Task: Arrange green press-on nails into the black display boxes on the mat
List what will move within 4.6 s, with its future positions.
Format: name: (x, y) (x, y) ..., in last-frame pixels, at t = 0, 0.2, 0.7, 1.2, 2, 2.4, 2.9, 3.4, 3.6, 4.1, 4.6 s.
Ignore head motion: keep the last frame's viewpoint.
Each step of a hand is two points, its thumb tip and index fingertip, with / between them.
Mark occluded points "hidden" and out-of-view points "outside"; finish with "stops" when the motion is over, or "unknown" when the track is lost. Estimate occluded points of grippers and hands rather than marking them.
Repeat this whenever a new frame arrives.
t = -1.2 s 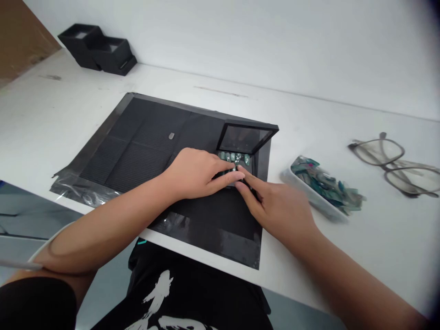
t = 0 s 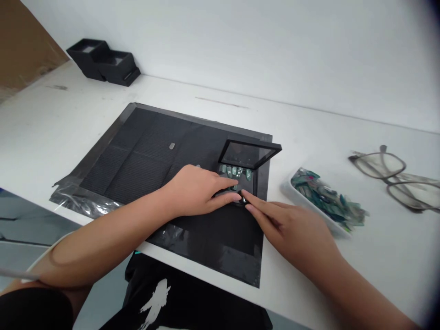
green press-on nail with white decoration: (243, 198) (241, 195) (238, 180) (242, 184) stops
long green press-on nail: hidden hidden hidden hidden hidden hidden (370, 188) outside (350, 236) (277, 227) (264, 239)
left hand: (237, 196)/(236, 182) (237, 197)/(235, 181) (233, 195)/(234, 177) (240, 194)/(237, 177) (242, 206)/(255, 205) (242, 209)/(253, 207) (241, 214)/(252, 210) (242, 214)/(252, 210) (251, 218)/(259, 209) (269, 228)/(264, 224) (273, 232)/(256, 236)
right hand: (252, 207)/(241, 193) (251, 201)/(241, 192) (247, 191)/(240, 179) (331, 196)/(313, 183) (318, 199)/(308, 199) (343, 198)/(346, 200) (360, 192)/(366, 193) outside/(438, 215) (358, 238)/(358, 238) (277, 235)/(283, 242) (255, 245)/(266, 235)

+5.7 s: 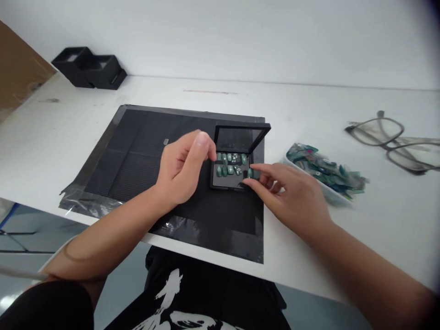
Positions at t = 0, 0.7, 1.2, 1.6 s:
black display box with clear window: (233, 160) (234, 161) (237, 169) (236, 171)
left hand: (209, 134)/(214, 162) (221, 145)/(218, 119) (209, 173)/(229, 178) (235, 202)/(244, 173)
right hand: (248, 180)/(249, 171) (255, 175)/(252, 166) (266, 187)/(281, 196) (250, 191)/(245, 191)

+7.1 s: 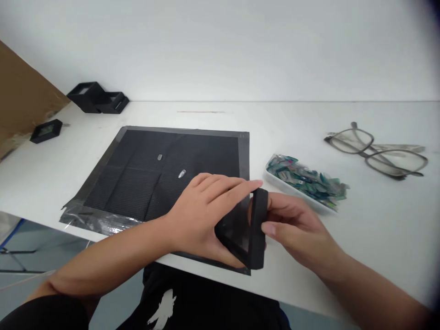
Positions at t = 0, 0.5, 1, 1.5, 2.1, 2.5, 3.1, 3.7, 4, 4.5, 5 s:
black display box with clear window: (247, 229) (245, 224) (235, 207) (207, 194) (199, 169) (207, 174) (202, 164) stops
green press-on nail with glitter: hidden hidden hidden hidden hidden hidden (284, 157) (297, 174) (268, 188) (240, 191) (222, 190)
left hand: (254, 269)/(263, 183) (257, 255)/(258, 188) (227, 231)/(226, 143) (200, 206)/(210, 138) (199, 149)/(193, 150) (202, 156)/(180, 118) (230, 202)/(236, 201) (228, 198)/(237, 188) (232, 199)/(241, 169) (234, 204)/(241, 201) (216, 193)/(215, 201)
right hand: (258, 223)/(262, 230) (247, 225)/(258, 228) (275, 202)/(280, 223) (240, 211)/(237, 209) (271, 203)/(261, 196) (286, 174)/(273, 167) (293, 163)/(280, 161) (299, 175)/(304, 169) (271, 185)/(270, 182) (246, 192)/(239, 189) (244, 188)/(241, 187)

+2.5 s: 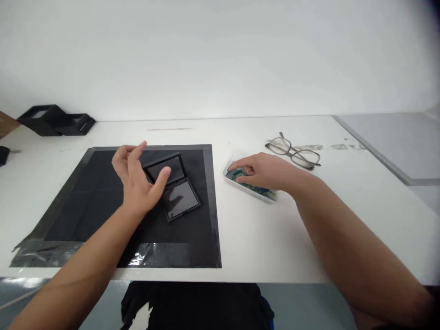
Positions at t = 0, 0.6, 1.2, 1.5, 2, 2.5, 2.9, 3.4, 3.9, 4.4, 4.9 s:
black display box with clear window: (175, 188) (169, 180) stops
green press-on nail with glitter: hidden (236, 166) (235, 180) (222, 192) (203, 198) (187, 199) (184, 203) (178, 199) (174, 197) (170, 195) hidden
left hand: (169, 173)/(145, 143) (197, 209)/(203, 207) (194, 205)/(198, 196) (195, 206)/(192, 182) (196, 210)/(199, 206) (179, 203)/(177, 210) (181, 211)/(175, 219) (179, 195)/(190, 189) (165, 216)/(174, 196) (167, 214)/(180, 202) (211, 205)/(219, 193)
right hand: (239, 179)/(231, 173) (242, 169)/(235, 168) (236, 180)/(235, 175) (221, 190)/(218, 188) (206, 198)/(200, 196) (206, 195)/(204, 194) (202, 201)/(199, 201) (204, 197)/(203, 200) (204, 198)/(203, 202) (204, 201)/(202, 203) (261, 171)/(265, 176)

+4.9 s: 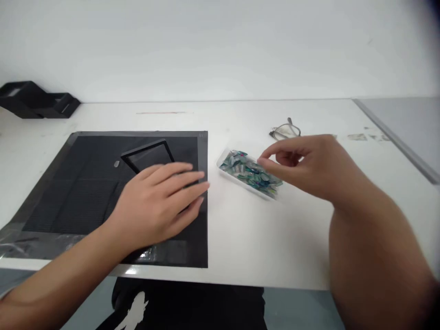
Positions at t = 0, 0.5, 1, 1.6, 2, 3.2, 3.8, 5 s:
black display box with clear window: (151, 160) (151, 160) (151, 160) (151, 160) (151, 160) (151, 160) (151, 160) (155, 178)
grey-green press-on nail: hidden hidden (241, 178) (244, 166) (250, 175) hidden hidden hidden
glossy green press-on nail: hidden hidden hidden hidden hidden (232, 182) (225, 191) (164, 183)
clear plastic tray of green nails: (249, 174) (237, 179) stops
left hand: (197, 201)/(208, 188) (216, 189)/(213, 186) (215, 191)/(213, 186) (228, 195)/(228, 173) (226, 204)/(217, 191) (229, 201)/(230, 176) (232, 204)/(231, 178) (153, 232)/(156, 194)
right hand: (260, 162)/(265, 168) (252, 184)/(247, 187) (245, 177)/(246, 179) (243, 165)/(245, 171) (255, 180)/(257, 175) (235, 174)/(234, 188) (223, 186)/(217, 191) (166, 180)/(175, 188)

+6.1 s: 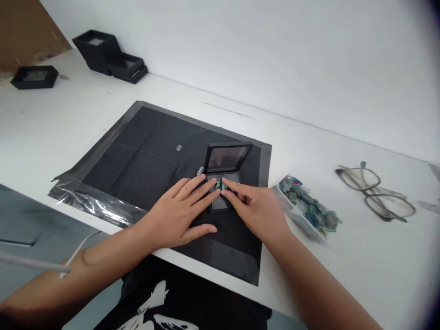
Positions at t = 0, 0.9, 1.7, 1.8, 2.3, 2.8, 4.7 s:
green press-on nail with glitter: (218, 183) (215, 182) (218, 182) (218, 182) (223, 185) (225, 184) (239, 191)
pale green press-on nail with red spot: hidden hidden hidden hidden hidden (303, 202) (284, 273)
left hand: (214, 231)/(221, 191) (213, 224)/(218, 191) (209, 221)/(224, 201) (209, 219)/(224, 201) (203, 211)/(220, 202) (203, 212)/(218, 203) (229, 280)/(242, 249)
right hand: (226, 191)/(221, 179) (228, 186)/(219, 175) (330, 194)/(325, 189) (316, 197)/(313, 198) (299, 206)/(291, 206) (308, 206)/(307, 209) (281, 267)/(283, 270)

